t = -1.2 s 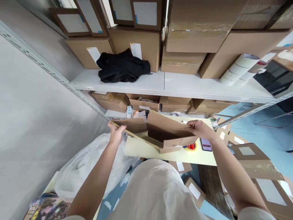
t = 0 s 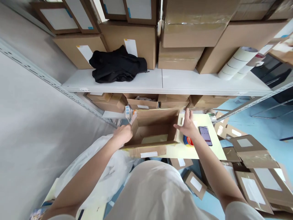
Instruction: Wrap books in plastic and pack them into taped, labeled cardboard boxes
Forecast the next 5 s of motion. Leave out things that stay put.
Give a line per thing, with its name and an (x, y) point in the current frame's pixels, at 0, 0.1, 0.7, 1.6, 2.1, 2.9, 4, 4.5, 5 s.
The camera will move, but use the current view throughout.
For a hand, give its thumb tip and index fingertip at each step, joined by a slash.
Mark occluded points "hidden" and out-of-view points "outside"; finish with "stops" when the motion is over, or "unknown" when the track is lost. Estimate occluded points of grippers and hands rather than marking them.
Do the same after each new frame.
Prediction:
brown cardboard box: (153, 131) (153, 130) (152, 135) (154, 135) (154, 138) (157, 137) (152, 143) stops
orange and blue tape dispenser: (188, 141) (188, 141) (188, 141) (188, 141) (188, 141) (190, 134) (172, 137) (152, 141) (159, 138)
left hand: (129, 131)/(129, 130) (129, 131)/(130, 131) (140, 139)/(139, 135) (137, 140)/(129, 132) (138, 142)/(130, 134) (152, 145)/(150, 132) (150, 128)/(150, 125) (152, 126)/(152, 131) (129, 136)/(128, 140)
right hand: (173, 123)/(185, 108) (172, 126)/(182, 112) (170, 143)/(166, 132) (172, 122)/(182, 108) (172, 134)/(171, 127) (182, 140)/(185, 138) unknown

